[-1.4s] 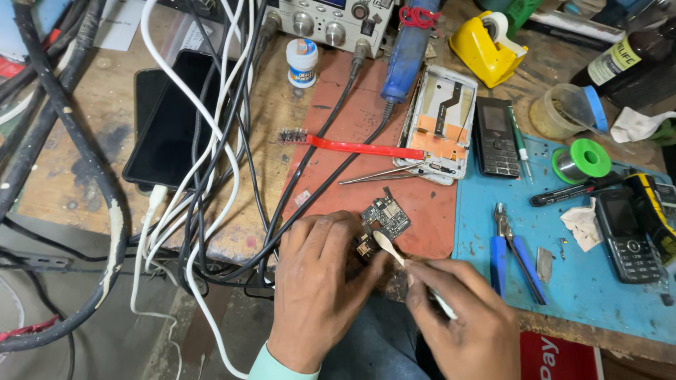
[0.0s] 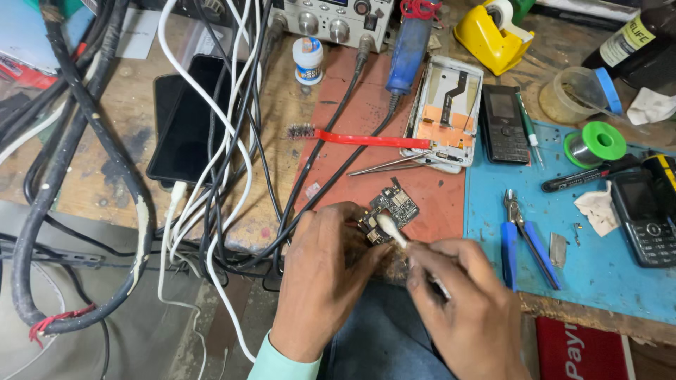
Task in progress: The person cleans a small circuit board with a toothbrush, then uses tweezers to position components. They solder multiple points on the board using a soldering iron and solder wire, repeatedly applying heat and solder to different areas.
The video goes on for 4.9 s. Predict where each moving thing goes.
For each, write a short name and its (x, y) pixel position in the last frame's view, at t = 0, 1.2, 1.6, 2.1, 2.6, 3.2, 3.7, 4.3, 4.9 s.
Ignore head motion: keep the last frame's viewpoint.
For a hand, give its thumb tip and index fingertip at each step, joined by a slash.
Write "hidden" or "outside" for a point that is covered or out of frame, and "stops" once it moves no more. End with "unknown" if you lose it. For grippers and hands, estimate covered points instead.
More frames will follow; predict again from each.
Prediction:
small black circuit board: (388, 214) (411, 195) (397, 197) (402, 203) (384, 182) (398, 196) (405, 185) (409, 199) (418, 195)
white toothbrush with blue bristles: (416, 258) (480, 240) (426, 257) (421, 204) (415, 185) (431, 208) (481, 294) outside (463, 292)
left hand: (387, 248)/(361, 210) (396, 236)/(353, 188) (382, 241)/(350, 194) (388, 249)/(357, 206) (373, 233)/(334, 188) (387, 245)/(350, 194) (384, 253)/(337, 192) (392, 254)/(351, 222) (397, 259)/(367, 210)
right hand: (418, 254)/(422, 234) (467, 243)/(475, 220) (443, 262)/(450, 239) (426, 231)/(429, 214) (412, 201)/(417, 181) (429, 219)/(432, 198) (495, 324)/(496, 282) outside (479, 283)/(491, 249)

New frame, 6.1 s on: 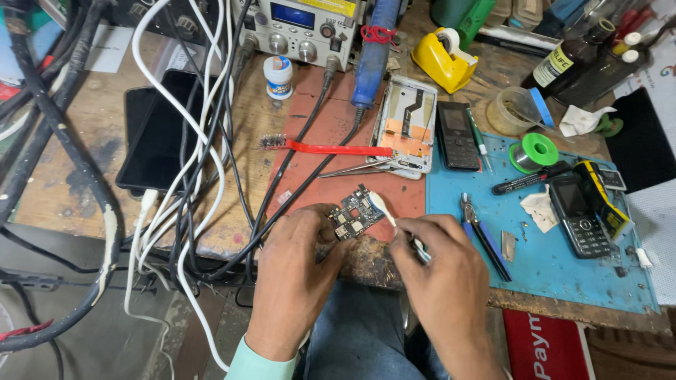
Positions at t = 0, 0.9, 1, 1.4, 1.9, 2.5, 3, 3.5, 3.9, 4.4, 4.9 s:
small black circuit board: (357, 213) (340, 206) (344, 209) (354, 204) (356, 213) (350, 210) (347, 207) (353, 204) (347, 206) (351, 192) (356, 194)
white toothbrush with blue bristles: (402, 229) (360, 199) (365, 205) (413, 236) (418, 220) (425, 199) (412, 192) stops
metal tweezers: (357, 170) (357, 170) (357, 170) (357, 170) (357, 170) (400, 160) (411, 188) (421, 213) (428, 233) stops
right hand: (392, 242)/(396, 228) (360, 209)/(367, 197) (364, 216)/(370, 205) (413, 244)/(418, 228) (396, 202)/(381, 171) (417, 198)/(417, 169) outside outside (409, 237)/(420, 211) (400, 223)/(413, 201) (405, 220)/(413, 205)

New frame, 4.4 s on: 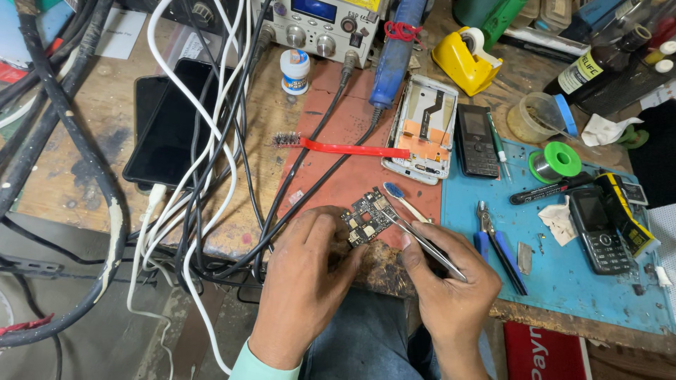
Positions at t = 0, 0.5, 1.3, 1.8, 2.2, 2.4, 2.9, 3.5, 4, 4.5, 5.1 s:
small black circuit board: (368, 217) (372, 219) (373, 222) (374, 223) (375, 225) (373, 225) (361, 224) (353, 217) (357, 217) stops
metal tweezers: (429, 247) (431, 247) (428, 248) (447, 246) (453, 246) (451, 247) (454, 250) (426, 263) stops
left hand: (361, 251)/(343, 231) (366, 254)/(348, 234) (364, 255)/(348, 236) (357, 255)/(348, 228) (353, 255)/(351, 215) (354, 253)/(350, 209) (359, 251)/(340, 205) (354, 244)/(333, 198) (357, 244)/(337, 200) (359, 246)/(340, 206) (356, 247)/(338, 207)
right hand: (408, 243)/(421, 225) (412, 241)/(420, 227) (412, 243)/(424, 228) (432, 242)/(436, 229) (442, 240)/(442, 230) (442, 240)/(442, 230) (438, 240)/(441, 229) (404, 255)/(418, 238) (408, 253)/(422, 236) stops

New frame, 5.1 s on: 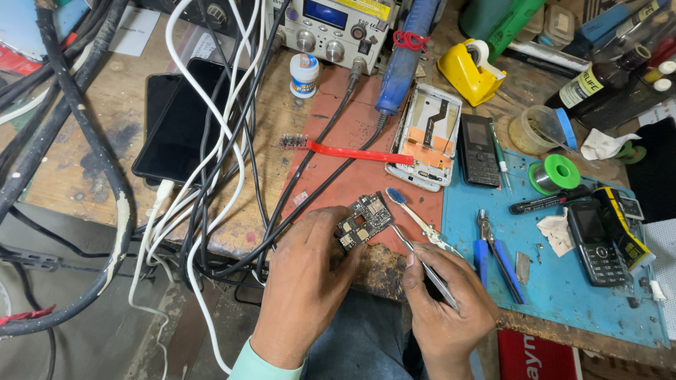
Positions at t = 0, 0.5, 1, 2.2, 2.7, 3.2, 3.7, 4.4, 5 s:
small black circuit board: (363, 221) (358, 227) (358, 228) (361, 222) (361, 221) (364, 200) (363, 213) stops
metal tweezers: (428, 269) (558, 266) (568, 328) (421, 269) (417, 282) (436, 262) (429, 274) (434, 273) (427, 279)
left hand: (359, 250)/(343, 211) (359, 254)/(343, 213) (363, 257)/(338, 201) (349, 262)/(331, 196) (351, 259)/(333, 196) (353, 243)/(337, 180) (355, 256)/(337, 188) (358, 255)/(340, 189) (361, 254)/(343, 189)
right hand: (411, 261)/(424, 247) (541, 292)/(551, 264) (522, 285)/(595, 268) (403, 271)/(412, 254) (401, 275)/(410, 260) (416, 263)/(431, 242) (405, 270)/(423, 251) (409, 269)/(424, 252) (405, 271)/(416, 260)

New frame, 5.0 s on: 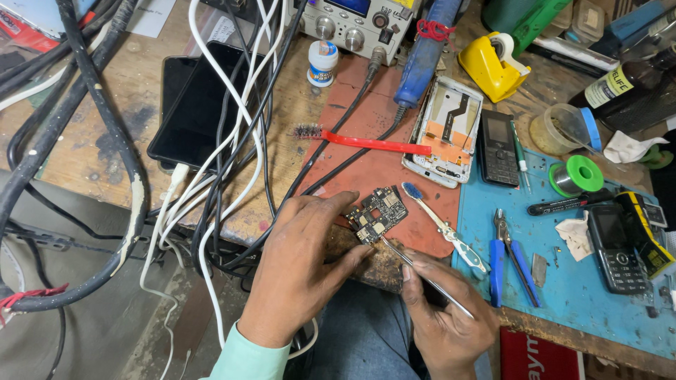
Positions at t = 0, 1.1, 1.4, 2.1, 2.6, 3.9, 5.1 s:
metal tweezers: (428, 279) (428, 279) (427, 279) (437, 277) (437, 276) (490, 222) (490, 222)
left hand: (368, 253)/(353, 192) (369, 252)/(356, 191) (368, 253)/(355, 191) (368, 255)/(355, 190) (370, 257)/(356, 194) (368, 252)/(354, 193) outside/(383, 373)
right hand: (408, 271)/(419, 261) (408, 270)/(424, 258) (407, 270)/(421, 260) (416, 271)/(433, 257) (419, 273)/(431, 259) outside (569, 94)/(611, 57)

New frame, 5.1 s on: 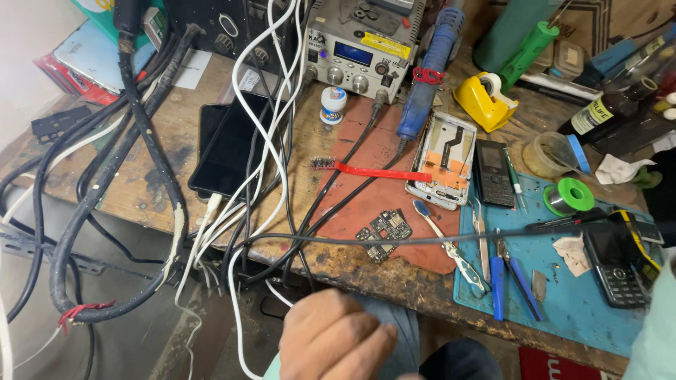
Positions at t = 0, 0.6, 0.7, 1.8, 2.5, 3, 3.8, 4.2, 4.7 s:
dark-handled soldering iron: hidden hidden hidden (462, 332) (653, 157) (643, 181) hidden hidden (467, 312)
left hand: (418, 363)/(385, 319) (343, 289)/(322, 292) (358, 282)/(335, 266) (393, 270)/(377, 225) (389, 273)/(374, 228) (381, 268)/(366, 223) stops
right hand: (516, 140)/(544, 114) (508, 325)/(538, 292) (486, 352)/(512, 316) (469, 365)/(490, 346) (618, 163)/(617, 166) outside/(661, 198) outside/(624, 341) outside/(579, 343) (440, 299)/(449, 277)

